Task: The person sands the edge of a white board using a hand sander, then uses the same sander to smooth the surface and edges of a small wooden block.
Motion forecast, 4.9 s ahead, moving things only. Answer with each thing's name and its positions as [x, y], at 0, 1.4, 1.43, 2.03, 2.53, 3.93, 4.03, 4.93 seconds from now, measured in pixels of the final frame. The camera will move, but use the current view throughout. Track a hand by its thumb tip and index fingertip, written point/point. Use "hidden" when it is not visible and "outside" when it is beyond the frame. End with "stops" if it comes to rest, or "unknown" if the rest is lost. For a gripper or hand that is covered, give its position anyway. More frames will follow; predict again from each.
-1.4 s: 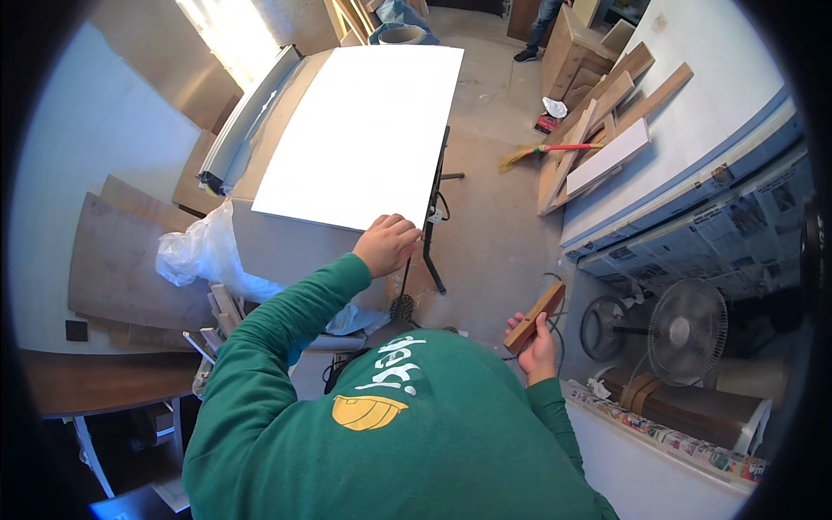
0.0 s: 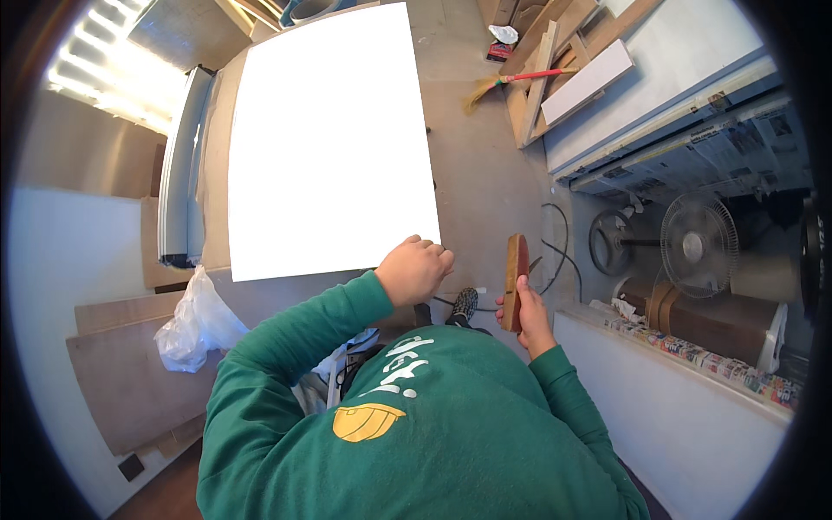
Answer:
wooden hand plane (sander): [515, 282] [454, 178] [453, 192] [456, 224] [456, 254] [455, 243] [454, 241] [450, 190]
left hand: [443, 271]/[439, 266] [393, 50]/[396, 67] [392, 51]/[395, 66] stops
right hand: [524, 276]/[506, 287] [450, 168]/[451, 190] [450, 185]/[452, 204] [451, 219]/[452, 234] [455, 237]/[456, 242] [451, 242]/[455, 251] [451, 237]/[454, 243] [444, 186]/[450, 201]

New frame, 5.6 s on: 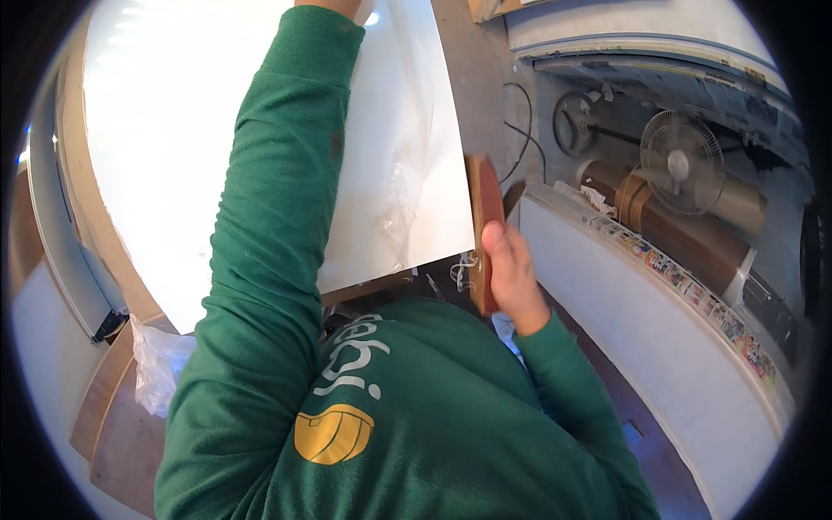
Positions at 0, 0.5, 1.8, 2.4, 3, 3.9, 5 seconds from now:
wooden hand plane (sander): [484, 231] [483, 212] [453, 58] outside outside [483, 170] [481, 209]
right hand: [494, 211]/[475, 204] [487, 197]/[472, 186] [465, 29]/[455, 61] outside outside [488, 138]/[466, 137] [486, 196]/[472, 192]

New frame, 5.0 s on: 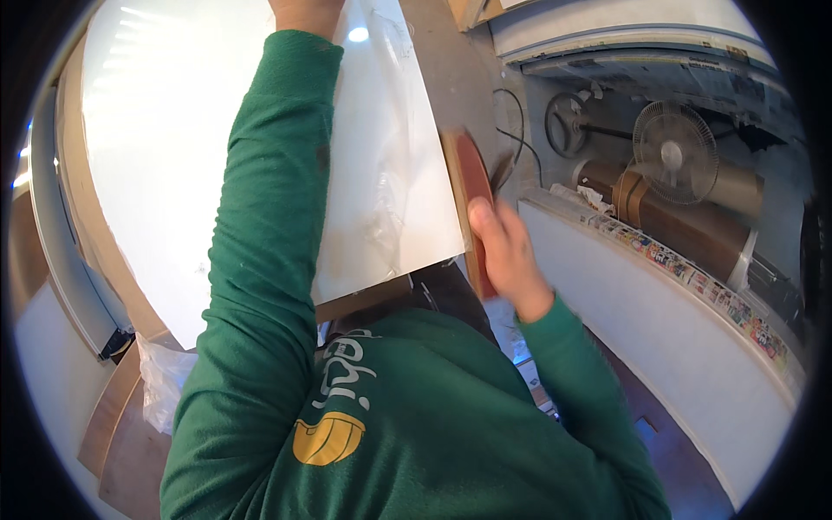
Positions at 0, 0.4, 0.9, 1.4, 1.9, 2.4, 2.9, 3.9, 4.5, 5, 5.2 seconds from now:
wooden hand plane (sander): [471, 212] [459, 183] [453, 95] outside outside outside outside [468, 192] [464, 177] [482, 254] [435, 72]
right hand: [473, 198]/[462, 196] [461, 166]/[449, 176] [463, 73]/[441, 88] outside outside outside outside [467, 173]/[458, 167] [458, 147]/[453, 146] [482, 231]/[470, 221] [431, 25]/[427, 52]

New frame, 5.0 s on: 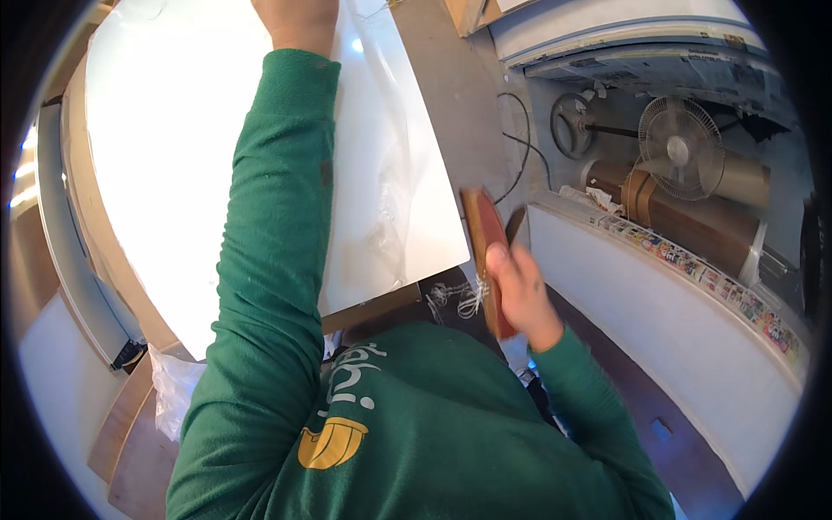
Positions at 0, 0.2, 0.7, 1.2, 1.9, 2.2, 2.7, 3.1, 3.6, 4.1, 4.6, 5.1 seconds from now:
wooden hand plane (sander): [489, 260] [433, 80] [461, 158] [484, 241] [444, 111] [487, 265] [555, 272] [556, 263] [604, 270] [624, 242] [639, 277] [647, 270]
left hand: outside outside outside outside outside outside [423, 59]/[423, 45] [436, 204]/[438, 200] [579, 296]/[571, 281] [516, 309]/[511, 299] [619, 297]/[637, 289] [612, 299]/[629, 289]
right hand: [488, 238]/[476, 228] [426, 33]/[425, 60] [452, 115]/[447, 119] [481, 219]/[472, 217] [441, 88]/[444, 103] [479, 256]/[478, 242] [547, 283]/[552, 258] [548, 281]/[553, 251] [629, 282]/[591, 244] [651, 237]/[620, 221] [664, 263]/[637, 259] [673, 260]/[647, 252]

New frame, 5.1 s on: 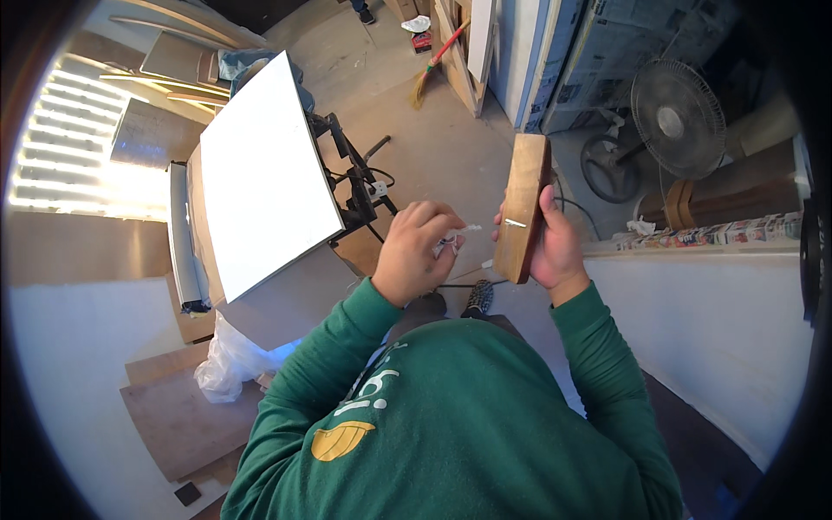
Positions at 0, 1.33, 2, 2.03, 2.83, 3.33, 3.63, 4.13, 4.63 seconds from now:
wooden hand plane (sander): [523, 209] [524, 204] [555, 193] [556, 193] [451, 180] [414, 192] [411, 188] [455, 193] [498, 236]
left hand: [456, 239]/[460, 219] [486, 233]/[486, 212] [430, 209]/[432, 199] [423, 211]/[425, 200] [439, 203]/[473, 203] [385, 204]/[434, 200] [417, 223]/[386, 196] [448, 225]/[448, 216] [336, 173]/[311, 156]
right hand: [555, 184]/[513, 191] [554, 183]/[516, 187] [590, 174]/[542, 175] [596, 172]/[547, 172] [470, 202]/[472, 198] [479, 193]/[475, 200] [465, 208]/[469, 206] [468, 202]/[435, 210] [503, 234]/[490, 241]

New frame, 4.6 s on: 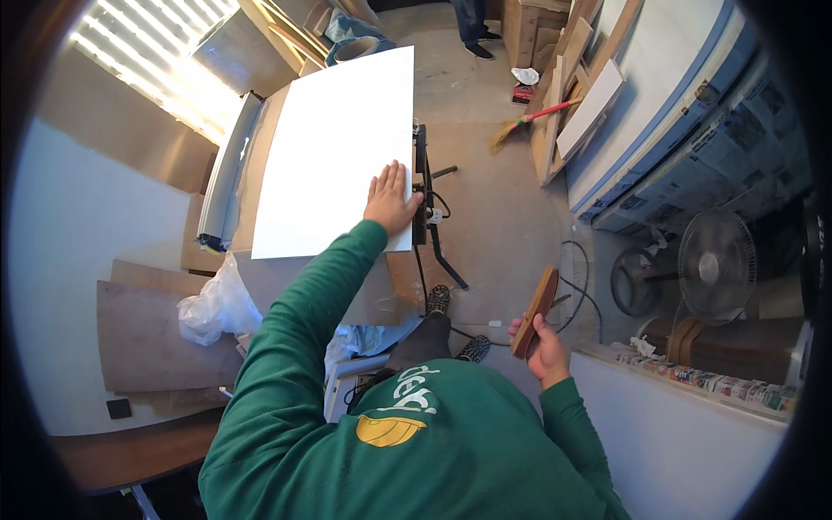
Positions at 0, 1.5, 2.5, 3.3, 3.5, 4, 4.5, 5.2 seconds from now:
wooden hand plane (sander): [534, 313] [429, 47] [426, 60] [428, 54] [428, 45] [427, 68] [427, 85] [425, 76]
left hand: [416, 192]/[398, 163] [407, 98]/[409, 91] [402, 91]/[405, 89] [390, 86]/[399, 87] [392, 87]/[399, 87] [393, 88]/[397, 89] [383, 88]/[392, 90] [382, 86]/[395, 87]
right hand: [541, 315]/[525, 315] [422, 33]/[431, 46] [418, 46]/[425, 61] [424, 43]/[422, 54] [418, 30]/[427, 43] [418, 54]/[426, 68] [418, 68]/[427, 84] [418, 61]/[426, 75]

